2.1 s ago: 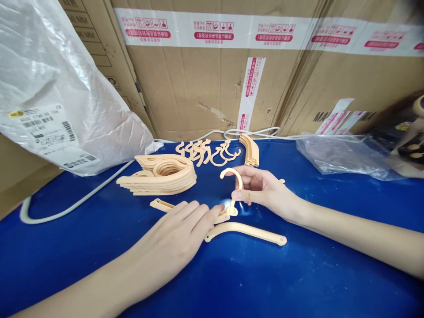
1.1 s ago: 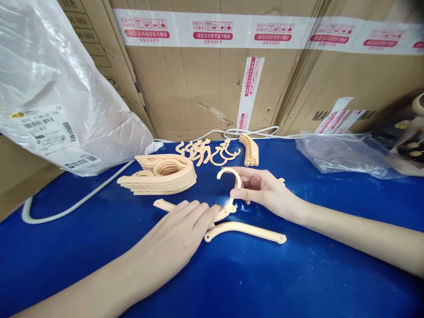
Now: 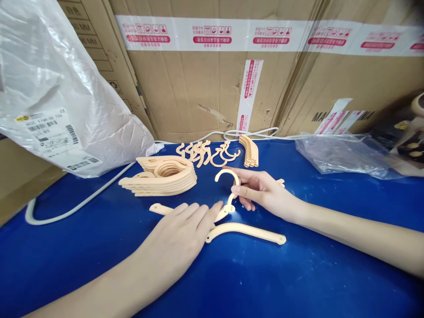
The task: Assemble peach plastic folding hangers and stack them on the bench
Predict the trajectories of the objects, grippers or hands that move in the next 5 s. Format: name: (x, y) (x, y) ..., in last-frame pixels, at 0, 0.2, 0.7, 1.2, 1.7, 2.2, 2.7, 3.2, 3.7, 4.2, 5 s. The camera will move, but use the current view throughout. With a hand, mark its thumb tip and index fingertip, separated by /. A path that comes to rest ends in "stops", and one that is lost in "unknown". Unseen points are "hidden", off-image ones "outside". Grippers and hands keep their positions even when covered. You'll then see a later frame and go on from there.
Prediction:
peach plastic hanger hook: (235, 180) (235, 180) (236, 181) (236, 181) (240, 182) (225, 170) (219, 171) (225, 172) (230, 176) (240, 186) (239, 185)
peach curved hanger arm: (189, 216) (188, 216) (188, 216) (189, 216) (186, 222) (204, 225) (200, 231) (199, 229) (199, 232) (203, 242) (204, 240)
peach curved hanger arm: (245, 230) (245, 230) (245, 230) (245, 230) (245, 230) (250, 229) (251, 232) (261, 250) (262, 216) (263, 220) (264, 225)
left hand: (196, 221)/(219, 207) (196, 219)/(217, 207) (198, 219)/(218, 208) (196, 220)/(217, 208) (219, 215)/(217, 222) (239, 198)/(232, 200) (231, 196)/(228, 209) (233, 196)/(236, 202) (233, 197)/(240, 203) (240, 215)/(246, 224) (242, 215)/(244, 228)
right hand: (231, 189)/(219, 168) (230, 190)/(219, 170) (230, 193)/(218, 173) (229, 194)/(218, 173) (231, 202)/(225, 186) (252, 224)/(250, 230) (256, 222)/(251, 234) (250, 259)/(253, 240) (252, 220)/(242, 207) (251, 224)/(251, 219) (251, 230)/(254, 232)

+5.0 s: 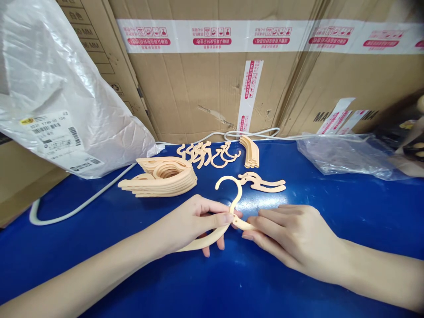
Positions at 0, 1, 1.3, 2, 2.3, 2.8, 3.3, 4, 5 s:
peach plastic hanger hook: (238, 186) (242, 192) (244, 191) (253, 174) (254, 175) (253, 183) (250, 188) (250, 189) (261, 185)
peach curved hanger arm: (202, 242) (211, 242) (214, 243) (247, 229) (250, 221) (260, 216) (258, 225) (261, 216) (264, 219)
peach curved hanger arm: (264, 227) (262, 207) (253, 193) (255, 168) (254, 170) (256, 176) (254, 179) (256, 183) (269, 178)
small peach hanger clip: (268, 188) (268, 188) (268, 188) (268, 188) (268, 188) (251, 228) (246, 234) (222, 212) (221, 203)
small peach hanger clip: (258, 179) (258, 179) (258, 179) (258, 179) (258, 179) (241, 194) (229, 198) (200, 198) (195, 201)
left hand: (240, 217)/(243, 230) (237, 219)/(234, 239) (239, 222)/(236, 242) (242, 239)/(246, 230) (235, 227)/(244, 221) (250, 267)/(257, 214) (256, 271)/(256, 223) (225, 215)/(220, 220) (213, 203)/(225, 198)
right hand: (250, 232)/(253, 234) (251, 224)/(257, 217) (251, 223)/(257, 216) (263, 189)/(261, 192) (264, 186)/(261, 188) (265, 184)/(261, 185) (265, 189)/(260, 190) (258, 199)/(254, 195) (253, 228)/(248, 220)

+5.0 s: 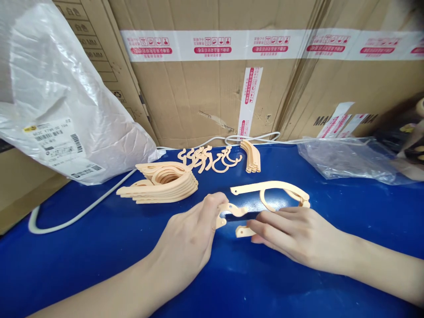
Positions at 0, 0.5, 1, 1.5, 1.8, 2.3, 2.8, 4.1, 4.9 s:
small peach hanger clip: (224, 212) (223, 219) (224, 240) (225, 234) (226, 240) (228, 242) (228, 241) (226, 240) (229, 242)
left hand: (215, 212)/(228, 207) (227, 220)/(227, 225) (234, 237)/(223, 242) (230, 233)/(226, 242) (238, 244)/(228, 246) (236, 240)/(220, 244) (242, 242)/(222, 246) (244, 244)/(220, 243) (242, 244)/(221, 241)
right hand: (257, 238)/(251, 229) (260, 228)/(248, 220) (259, 233)/(244, 221) (263, 235)/(246, 223) (262, 235)/(247, 220) (258, 242)/(250, 231) (260, 241)/(253, 231) (259, 242)/(248, 228) (258, 244)/(249, 233)

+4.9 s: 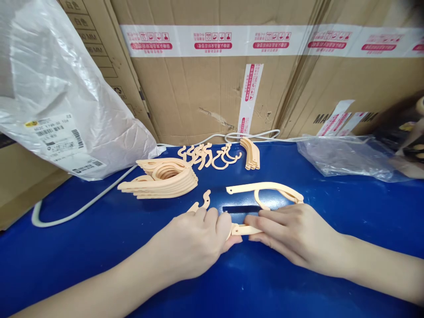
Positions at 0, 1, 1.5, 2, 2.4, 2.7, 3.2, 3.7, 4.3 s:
peach plastic hanger hook: (258, 193) (258, 193) (253, 192) (248, 197) (248, 188) stops
peach curved hanger arm: (263, 228) (263, 230) (262, 227) (265, 252) (260, 267) (248, 273) (248, 273) (251, 276) (250, 277)
peach curved hanger arm: (265, 185) (265, 185) (258, 184) (252, 188) (253, 182) (254, 179) (253, 180) stops
small peach hanger clip: (227, 233) (226, 235) (225, 236) (223, 260) (221, 279) (217, 282) (226, 264) (227, 262) (238, 269)
left hand: (240, 235)/(219, 233) (242, 240)/(228, 241) (235, 237)/(223, 248) (245, 273)/(223, 264) (234, 251)/(232, 250) (240, 252)/(245, 245) (246, 256)/(242, 228) (247, 261)/(241, 228) (247, 263)/(249, 227)
right hand: (256, 236)/(247, 226) (256, 236)/(246, 225) (271, 215)/(266, 216) (265, 199)/(255, 201) (261, 200)/(255, 204) (260, 201)/(259, 206) (257, 201)/(257, 206) stops

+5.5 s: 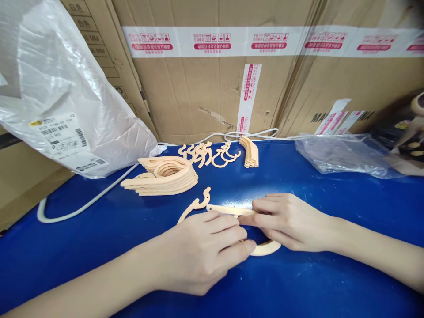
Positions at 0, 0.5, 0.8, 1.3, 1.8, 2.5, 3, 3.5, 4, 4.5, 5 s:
peach plastic hanger hook: (244, 218) (248, 226) (248, 227) (253, 249) (253, 260) (248, 260) (221, 214) (219, 211) hidden hidden hidden
peach curved hanger arm: (255, 251) (259, 267) (257, 267) (235, 258) (229, 256) (235, 236) (208, 197) (204, 196) (206, 191) (208, 192) (210, 192)
peach curved hanger arm: (245, 213) (260, 227) (264, 229) (264, 273) (255, 285) (248, 276) (223, 244) (225, 244) (229, 243) (226, 223) (229, 221)
small peach hanger clip: hidden (224, 225) (229, 224) (249, 234) (254, 240) (255, 243) (223, 198) (218, 193) hidden hidden hidden
small peach hanger clip: (195, 204) (195, 204) (195, 204) (195, 207) (200, 209) (235, 191) (296, 162) (268, 201) (271, 196) (267, 200) (263, 198)
left hand: (237, 255)/(252, 247) (240, 257)/(258, 257) (244, 259)/(256, 259) (238, 259)/(241, 258) (234, 250)/(243, 257) (244, 248)/(246, 245) (212, 199)/(217, 201) (207, 195)/(211, 199) (236, 242)/(236, 227) (230, 228)/(221, 232) (235, 226)/(225, 232)
right hand: (259, 227)/(239, 223) (253, 208)/(241, 204) (229, 193)/(209, 190) (216, 195)/(209, 195) (220, 212)/(215, 210) (244, 186)/(244, 188) (295, 146)/(292, 157) (260, 208)/(253, 205) (265, 199)/(265, 201) (258, 204)/(258, 198) (259, 198)/(260, 204)

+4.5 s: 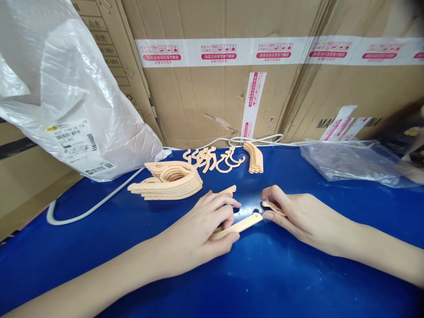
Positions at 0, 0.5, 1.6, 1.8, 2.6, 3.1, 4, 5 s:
peach curved hanger arm: (214, 199) (216, 199) (225, 204) (225, 205) (226, 207) (226, 206) (226, 206) (216, 199)
peach curved hanger arm: (232, 231) (235, 229) (238, 233) (238, 234) (239, 237) (239, 235) (239, 233) (248, 239)
left hand: (236, 236)/(227, 240) (241, 234)/(232, 241) (244, 239)/(233, 243) (243, 239)/(235, 245) (241, 243)/(236, 248) (242, 240)/(237, 247) (243, 239)/(236, 247) (230, 218)/(230, 213)
right hand: (265, 212)/(264, 205) (265, 206)/(266, 211) (262, 226)/(270, 226) (262, 227)/(272, 227) (264, 231)/(275, 228) (264, 231)/(273, 229) (263, 228)/(273, 233) (273, 239)/(279, 241)

